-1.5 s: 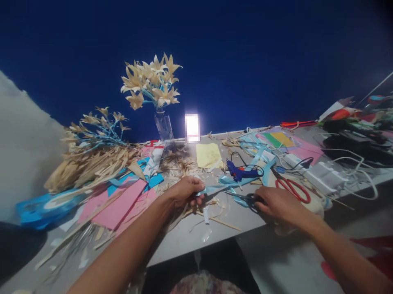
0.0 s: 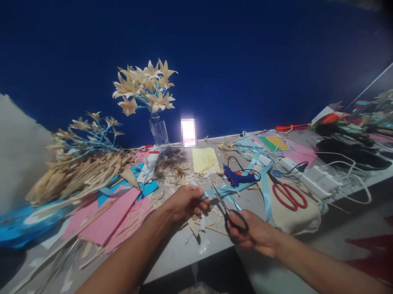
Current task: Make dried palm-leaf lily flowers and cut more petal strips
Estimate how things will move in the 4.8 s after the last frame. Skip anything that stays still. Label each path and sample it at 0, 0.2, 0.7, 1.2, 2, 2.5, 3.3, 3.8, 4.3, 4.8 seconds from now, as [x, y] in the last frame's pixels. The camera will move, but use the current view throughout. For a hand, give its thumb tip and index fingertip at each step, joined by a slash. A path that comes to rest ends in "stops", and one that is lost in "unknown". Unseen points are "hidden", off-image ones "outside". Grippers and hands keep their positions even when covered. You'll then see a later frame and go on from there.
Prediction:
black-handled scissors: [227, 214] [228, 214] [232, 211] [231, 208] [228, 206] [226, 204] [228, 209] [219, 224] [228, 214] [218, 210]
short light blue ribbon piece: hidden hidden hidden hidden hidden hidden [212, 220] [209, 234] [203, 224] [193, 215]
dried palm-leaf flower stem: [194, 225] [192, 224] [195, 226] [194, 226] [194, 225] [194, 225] hidden hidden [205, 216] [200, 216]
left hand: [208, 191]/[205, 198] [206, 177]/[207, 194] [216, 195]/[211, 197] [215, 196]/[212, 199] [215, 199]/[211, 202] [215, 204]/[210, 208] [215, 223]/[209, 231] [205, 237]/[211, 246] [204, 225]/[202, 234] [199, 214]/[195, 221]
right hand: [228, 211]/[232, 229] [228, 212]/[235, 231] [230, 207]/[231, 229] [230, 205]/[244, 225] [226, 207]/[237, 227] [224, 207]/[239, 224] [215, 219]/[216, 211] [213, 233]/[212, 228] [210, 226]/[212, 220] [198, 219]/[205, 207]

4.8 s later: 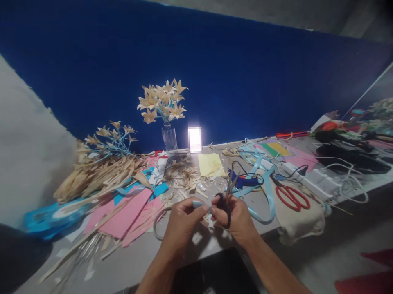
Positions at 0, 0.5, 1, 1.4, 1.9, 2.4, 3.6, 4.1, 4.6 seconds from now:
black-handled scissors: [227, 202] [236, 203] [220, 217] [214, 228] [211, 230] [212, 233] [209, 237] [209, 238] [218, 230]
short light blue ribbon piece: [204, 207] [210, 203] [191, 201] [195, 200] [194, 203] [194, 204] [194, 209] [194, 210] [207, 224]
dried palm-leaf flower stem: [210, 209] [206, 215] [207, 213] hidden hidden hidden hidden hidden [218, 211]
left hand: [210, 207]/[206, 213] [195, 205]/[199, 208] [196, 199]/[194, 204] [199, 197]/[199, 202] [198, 200]/[197, 206] [197, 203]/[197, 208] [199, 209]/[199, 211] [199, 209]/[199, 212] [214, 226]/[218, 226]
right hand: [209, 210]/[214, 203] [219, 206]/[222, 204] [222, 230]/[208, 227] [217, 246]/[211, 251] [208, 246]/[215, 258] [212, 249]/[216, 263] [209, 248]/[217, 263] [208, 248]/[213, 264] [220, 249]/[210, 257]

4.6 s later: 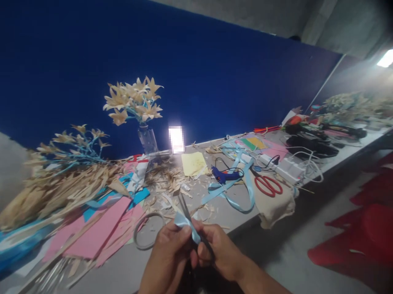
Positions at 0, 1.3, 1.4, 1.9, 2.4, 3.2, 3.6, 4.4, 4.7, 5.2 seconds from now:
black-handled scissors: [195, 230] [242, 189] [241, 187] [238, 184] stops
short light blue ribbon piece: [187, 225] [189, 213] [188, 213] [186, 215] [192, 217] [186, 216] [187, 218] [185, 220] [182, 218] [183, 212]
left hand: [194, 227]/[199, 225] [192, 210]/[188, 213] [190, 210]/[187, 214] [189, 214]/[187, 205] [195, 217]/[193, 212] [188, 216]/[187, 218] [189, 216]/[188, 220] [187, 218]/[186, 221] [184, 215]/[184, 216] [188, 214]/[190, 215]
right hand: [199, 249]/[193, 258] [248, 191]/[246, 189] [245, 187]/[241, 185] [245, 181]/[243, 181] [195, 204]/[197, 210] unknown

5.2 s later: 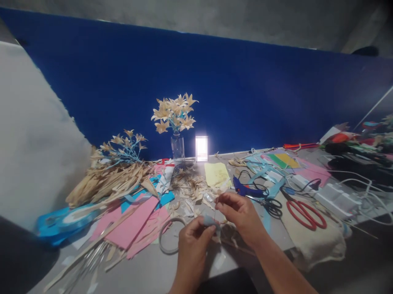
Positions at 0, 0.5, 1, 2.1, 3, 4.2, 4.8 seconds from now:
short light blue ribbon piece: [210, 222] [208, 228] [200, 223] [210, 233] [208, 223] [211, 218] [207, 216]
dried palm-leaf flower stem: [222, 226] [220, 225] [213, 229] [209, 211] [207, 214] [219, 232] [221, 219]
dark blue glue gun: [246, 190] [246, 190] [246, 190] [246, 190] [246, 190] [243, 189] [263, 174]
left hand: [216, 226]/[217, 228] [205, 228]/[213, 228] [204, 224]/[207, 227] [210, 227]/[211, 225] [212, 222]/[210, 223] [217, 208]/[211, 210] [213, 215]/[206, 212]
right hand: [217, 204]/[217, 206] [220, 196]/[221, 201] [220, 203]/[217, 207] [214, 231]/[214, 233] [211, 227]/[212, 230] [253, 195]/[250, 192] [264, 174]/[257, 178]

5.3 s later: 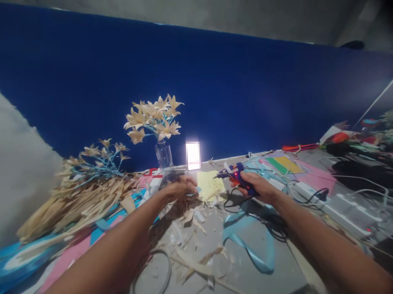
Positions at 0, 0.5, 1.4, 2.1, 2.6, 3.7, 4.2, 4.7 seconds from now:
short light blue ribbon piece: [198, 189] [201, 177] [200, 180] [197, 169] [209, 192] [212, 215] stops
dried palm-leaf flower stem: hidden hidden hidden hidden [215, 206] [215, 194] [214, 196] [215, 199]
dark blue glue gun: [239, 176] [228, 161] [216, 164] [233, 163] [247, 194] stops
left hand: [198, 192]/[196, 186] [203, 175]/[203, 171] [201, 176]/[199, 176] [197, 169]/[197, 167] [208, 187]/[199, 182] [205, 225]/[200, 214] [206, 226]/[201, 215] [212, 231]/[207, 221]
right hand: [239, 172]/[233, 181] [226, 157]/[223, 165] [214, 163]/[216, 173] [231, 168]/[235, 170] [224, 188]/[218, 186] [209, 212]/[212, 207] [212, 214]/[215, 208] [210, 218]/[214, 210]

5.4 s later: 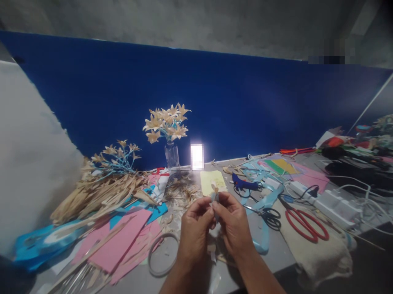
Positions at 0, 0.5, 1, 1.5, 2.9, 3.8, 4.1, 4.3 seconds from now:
short light blue ribbon piece: [214, 202] [214, 204] [213, 207] [211, 210] [210, 236] [218, 234] [222, 227] [223, 224]
dried palm-leaf flower stem: [215, 189] [214, 190] [215, 192] [210, 200] [206, 210] [215, 211] [223, 206] [224, 207]
left hand: [216, 209]/[212, 201] [211, 210]/[212, 200] [209, 215]/[216, 202] [210, 209]/[211, 208] [210, 221]/[213, 224] [213, 223]/[217, 227] [224, 238]/[218, 217] [222, 227]/[222, 226]
right hand: [213, 203]/[215, 200] [217, 201]/[214, 197] [215, 199]/[214, 201] [212, 205]/[210, 211] [211, 215]/[208, 219] [216, 216]/[216, 222] [221, 210]/[220, 217] [223, 211]/[222, 218]

